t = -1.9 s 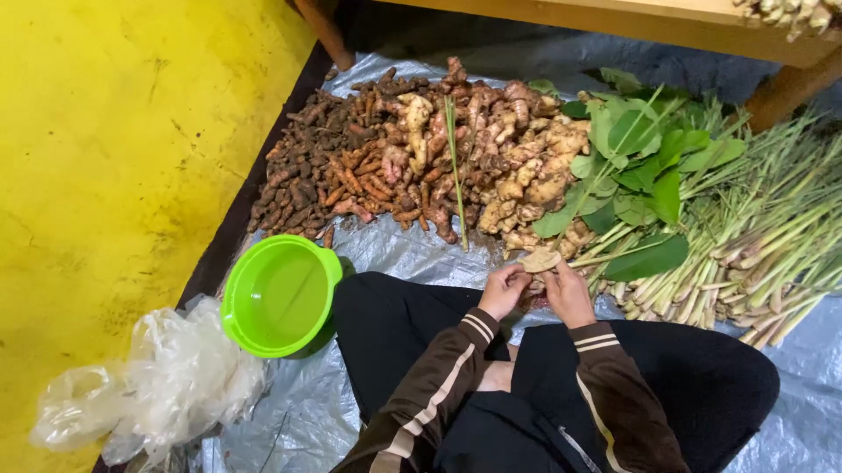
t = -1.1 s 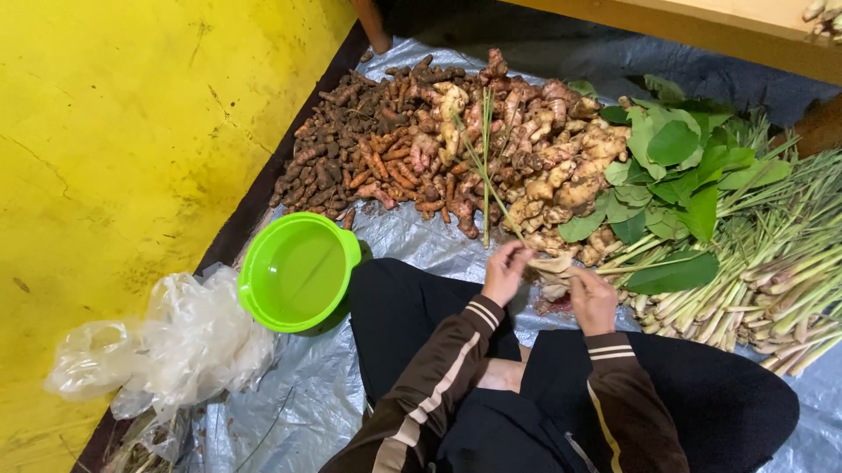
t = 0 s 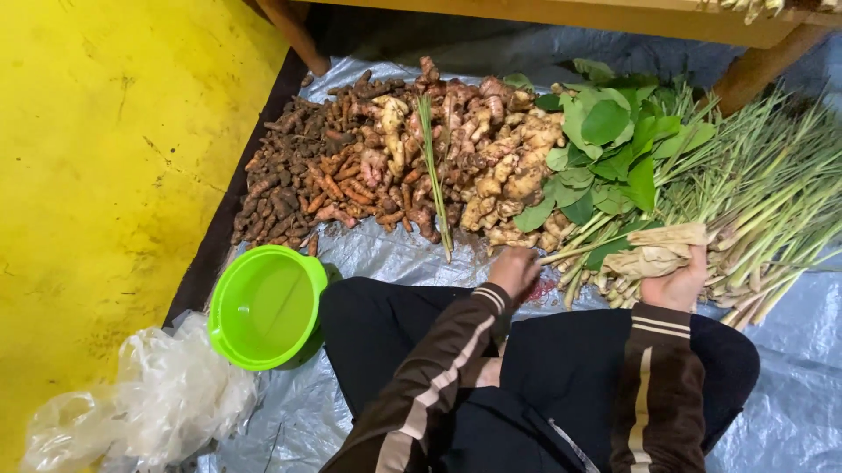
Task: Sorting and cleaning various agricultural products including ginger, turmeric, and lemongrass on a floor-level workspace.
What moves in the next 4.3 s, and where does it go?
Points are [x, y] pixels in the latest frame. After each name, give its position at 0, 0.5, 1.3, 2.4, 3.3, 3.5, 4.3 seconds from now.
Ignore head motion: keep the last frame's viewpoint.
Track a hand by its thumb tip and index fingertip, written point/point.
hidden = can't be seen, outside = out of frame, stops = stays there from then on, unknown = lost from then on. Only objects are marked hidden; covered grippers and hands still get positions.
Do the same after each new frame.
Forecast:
beige wiping cloth: [658, 250] [577, 263] [558, 267] [562, 256] [541, 258] [537, 265] [528, 258]
thin yellowish lemongrass stalk: [605, 243] [574, 223] [586, 230] [588, 229] [558, 208] [559, 211] [483, 201]
left hand: [537, 265]/[535, 256] [546, 274]/[548, 263] [536, 276]/[537, 270] [533, 273]/[538, 267] [530, 272]/[529, 265] [521, 273]/[518, 271] [511, 244]/[508, 235]
right hand: [695, 236]/[685, 224] [594, 251]/[592, 244] [571, 244]/[571, 249] [588, 238]/[582, 242] [537, 255]/[540, 255] [528, 264]/[532, 259] [533, 271]/[531, 255]

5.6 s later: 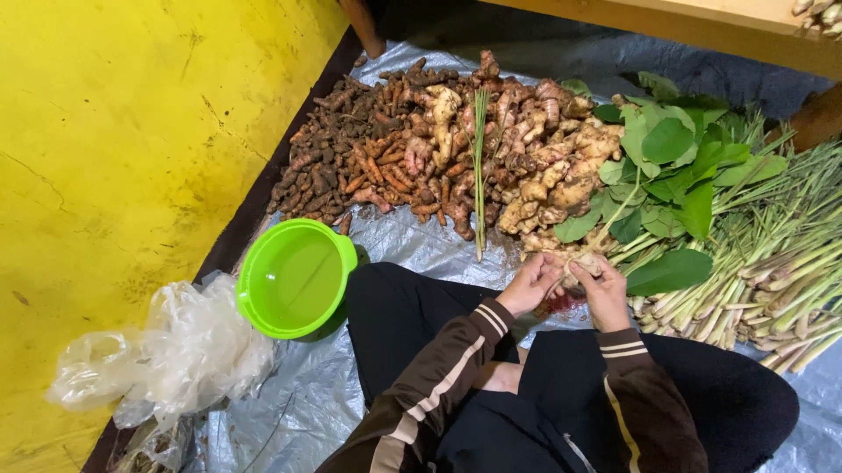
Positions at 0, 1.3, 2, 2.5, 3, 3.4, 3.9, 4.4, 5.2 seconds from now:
beige wiping cloth: [578, 269] [619, 251] [638, 251] [658, 249] [661, 265] [647, 267] [620, 290] [573, 277] [555, 270]
thin yellowish lemongrass stalk: [608, 226] [479, 185] [481, 179] [474, 177] stops
left hand: [558, 270]/[561, 260] [490, 252]/[485, 244] [483, 247]/[476, 242] [483, 245]/[471, 224] [597, 275]/[593, 273] [603, 282]/[600, 269] [590, 275]/[593, 267] [561, 266]/[564, 249] [546, 286]/[555, 271]
right hand: [571, 265]/[574, 261] [617, 247]/[622, 239] [645, 251]/[644, 243] [665, 253]/[689, 245] [695, 261]/[695, 250] [677, 253]/[669, 241] [623, 271]/[618, 269] [592, 276]/[601, 245] [571, 265]/[572, 261]

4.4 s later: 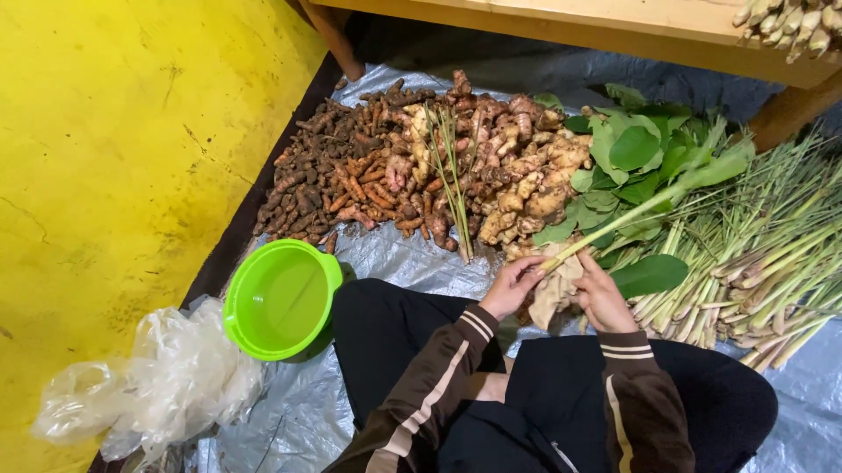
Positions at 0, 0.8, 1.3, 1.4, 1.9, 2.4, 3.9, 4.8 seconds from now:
beige wiping cloth: [555, 282] [536, 277] [572, 256] [582, 250] [579, 249] [531, 271] [536, 264] [534, 279]
thick lemongrass stalk: [634, 213] [631, 228] [633, 231] [636, 231] [635, 231] [604, 192] [603, 181] [546, 169]
left hand: [542, 272]/[544, 256] [529, 293]/[537, 278] [539, 289]/[543, 291] [538, 290]/[542, 293] [533, 291]/[539, 286] [522, 277]/[524, 271] [532, 281]/[540, 278] [524, 245]/[515, 232]
right hand: [573, 281]/[580, 250] [551, 271]/[552, 268] [587, 257]/[592, 254] [598, 254]/[604, 252] [593, 252]/[593, 258] [550, 277]/[549, 269] [537, 265]/[542, 260] [525, 271]/[532, 260]

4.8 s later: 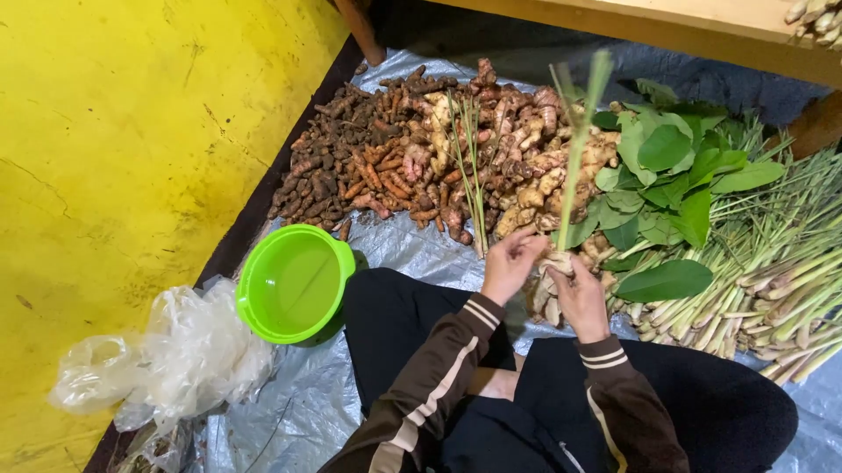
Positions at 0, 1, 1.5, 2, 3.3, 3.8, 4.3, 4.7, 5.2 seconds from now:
beige wiping cloth: [553, 280] [560, 284] [619, 271] [651, 268] [606, 307] [558, 305] [538, 305] [544, 303] [579, 293]
thick lemongrass stalk: [574, 168] [479, 187] stops
leafy lemongrass stalk: hidden hidden hidden hidden [665, 242] [646, 242] [650, 258] [638, 238] [652, 232]
left hand: [544, 245]/[535, 231] [499, 232]/[502, 223] [486, 229]/[477, 227] [482, 224]/[469, 218] [573, 291]/[571, 283] [553, 298]/[551, 289] [527, 310]/[533, 294] [529, 309]/[535, 292] [543, 313]/[544, 299]
right hand: [544, 272]/[551, 260] [576, 270]/[572, 260] [646, 261]/[647, 249] [681, 258]/[677, 247] [614, 298]/[610, 304] [577, 301]/[575, 294] [542, 305]/[545, 299] [539, 301]/[548, 292] [577, 273]/[585, 276]

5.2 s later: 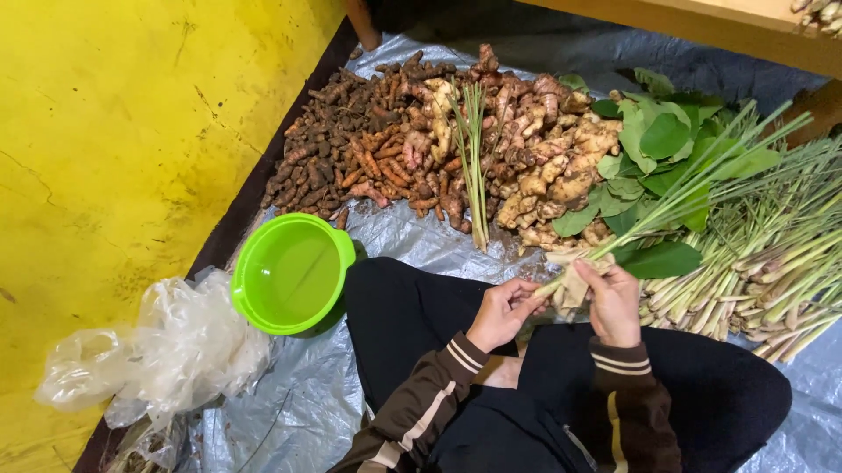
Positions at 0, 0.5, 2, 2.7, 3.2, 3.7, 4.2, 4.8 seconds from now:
beige wiping cloth: [578, 279] [618, 253] [551, 279] [603, 234] [526, 275] [520, 281] [598, 260] [682, 260]
leafy lemongrass stalk: [651, 217] [651, 225] [623, 171] [635, 193] [553, 172] [525, 186] [477, 146] [476, 152]
left hand: [540, 300]/[541, 286] [534, 301]/[542, 298] [531, 302]/[546, 294] [528, 305]/[546, 303] [514, 292]/[523, 286] [517, 261]/[513, 251] [491, 219]/[483, 216] [518, 222]/[512, 222]
right hand: [575, 259]/[583, 262] [631, 237]/[636, 239] [543, 269]/[552, 273] [606, 219]/[611, 222] [515, 274]/[523, 269] [507, 283]/[525, 287] [594, 252]/[594, 249] [704, 250]/[700, 245]

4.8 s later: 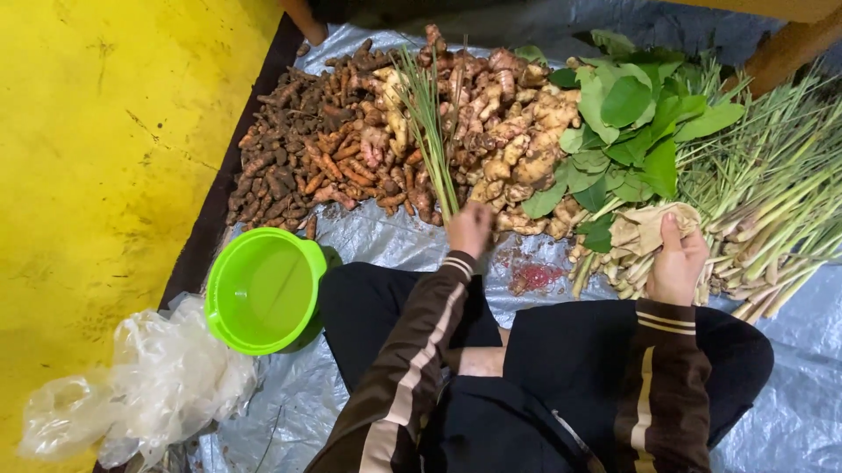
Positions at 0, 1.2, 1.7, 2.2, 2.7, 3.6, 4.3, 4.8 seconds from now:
beige wiping cloth: [650, 230] [650, 233] [560, 243] [512, 268] [558, 238] [493, 260] [489, 279] [481, 283]
long lemongrass stalk: hidden [640, 200] [601, 161] [614, 198] [623, 198] [552, 155] [448, 175] [448, 162]
left hand: [488, 208]/[483, 209] [543, 290]/[549, 288] [473, 253]/[480, 240] [500, 274]/[507, 261] [508, 274]/[512, 267] [480, 263]/[487, 264] [484, 255]/[481, 251] [470, 245]/[479, 237]
right hand: [670, 217]/[665, 213] [690, 223]/[674, 225] [573, 248]/[571, 226] [504, 260]/[516, 268] [560, 226]/[568, 234] [481, 259]/[489, 259] [474, 281]/[488, 275] [477, 276]/[478, 279]

